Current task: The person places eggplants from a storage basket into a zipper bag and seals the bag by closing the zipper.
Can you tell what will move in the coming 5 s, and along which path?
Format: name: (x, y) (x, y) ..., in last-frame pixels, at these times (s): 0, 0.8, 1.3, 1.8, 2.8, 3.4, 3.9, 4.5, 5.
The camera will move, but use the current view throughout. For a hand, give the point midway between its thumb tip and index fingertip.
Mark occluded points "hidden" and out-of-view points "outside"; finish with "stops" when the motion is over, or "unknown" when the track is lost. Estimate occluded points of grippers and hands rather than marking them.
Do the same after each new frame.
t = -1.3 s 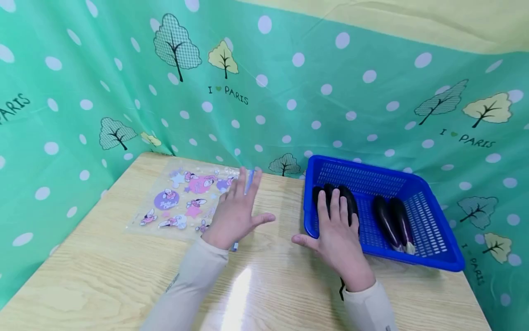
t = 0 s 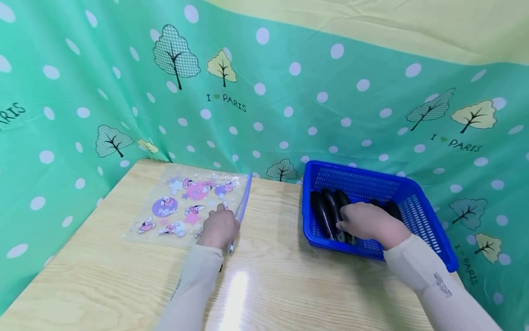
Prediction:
dark purple eggplant: (322, 214) (324, 204) (326, 190) (326, 189) (271, 208) (249, 218) (245, 208) (239, 198) (231, 190)
right hand: (342, 228) (327, 219) (331, 185) (330, 182) (280, 209) (252, 219) (249, 210) (244, 199) (244, 194)

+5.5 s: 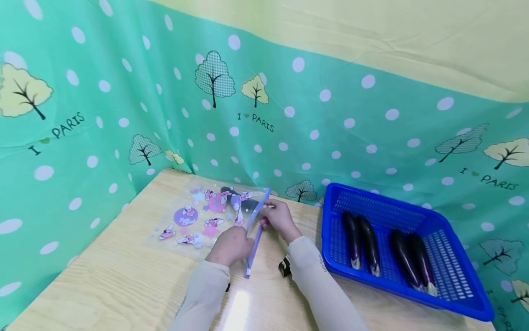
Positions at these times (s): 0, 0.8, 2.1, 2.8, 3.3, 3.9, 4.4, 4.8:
dark purple eggplant: (352, 237) (352, 237) (357, 237) (354, 232) (356, 223) (354, 211) stops
right hand: (257, 209) (262, 208) (348, 238) (363, 254) (364, 235) (359, 206) (357, 206) (361, 210)

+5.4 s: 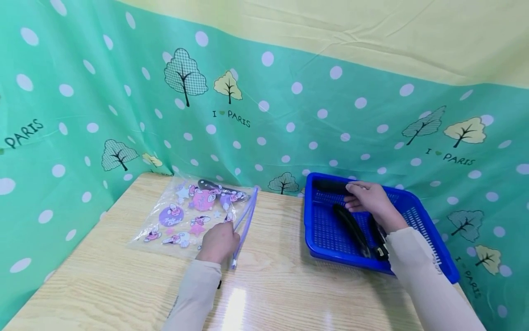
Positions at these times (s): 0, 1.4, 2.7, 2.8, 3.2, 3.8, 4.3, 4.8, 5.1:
dark purple eggplant: (336, 188) (290, 204) (254, 227) (254, 227) (247, 220) (234, 210) (229, 206) (227, 205) (218, 199)
right hand: (347, 185) (303, 203) (258, 227) (257, 227) (251, 223) (240, 213) (235, 215) (240, 216) (240, 219)

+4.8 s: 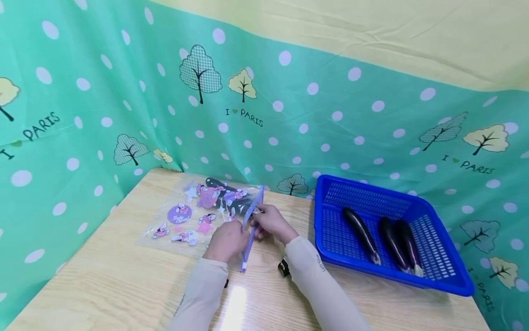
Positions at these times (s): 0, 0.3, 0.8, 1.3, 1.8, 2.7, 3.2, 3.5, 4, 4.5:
dark purple eggplant: (236, 204) (227, 198) (226, 199) stops
dark purple eggplant: (362, 234) (362, 234) (362, 234) (362, 234) (362, 234) (349, 218) (344, 203) (343, 202) (346, 195) (345, 194)
right hand: (249, 216) (249, 219) (252, 223) (280, 203) (339, 215) (360, 232) (347, 201) (344, 200) (350, 194) (352, 195)

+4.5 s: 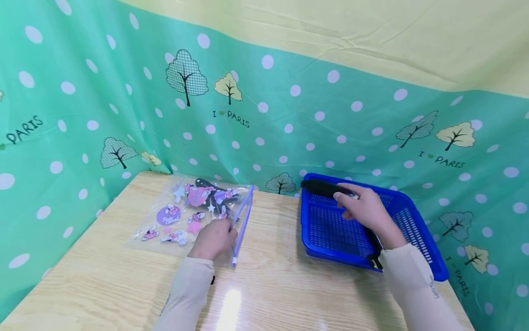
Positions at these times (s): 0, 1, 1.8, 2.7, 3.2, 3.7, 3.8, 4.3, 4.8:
dark purple eggplant: (327, 189) (241, 226) (218, 211) (202, 209) stops
right hand: (334, 191) (241, 228) (227, 216) (230, 225) (236, 225) (264, 197) (272, 194) (325, 202) (374, 236)

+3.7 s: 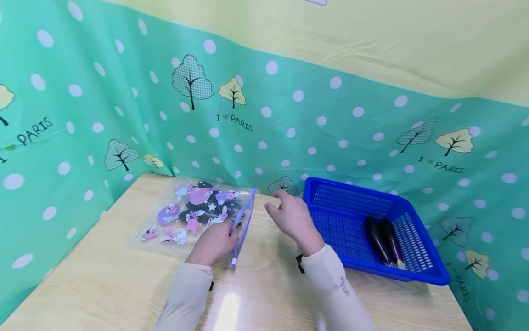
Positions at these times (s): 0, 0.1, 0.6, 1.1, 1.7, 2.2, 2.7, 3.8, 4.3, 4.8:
dark purple eggplant: (377, 240) (377, 240) (378, 240) (379, 241) (362, 236) (339, 225) (331, 208) (331, 202) (333, 183) (299, 207)
right hand: (268, 200) (275, 198) (328, 205) (376, 240) (372, 250) (346, 228) (335, 204) (332, 197) (338, 184) (306, 209)

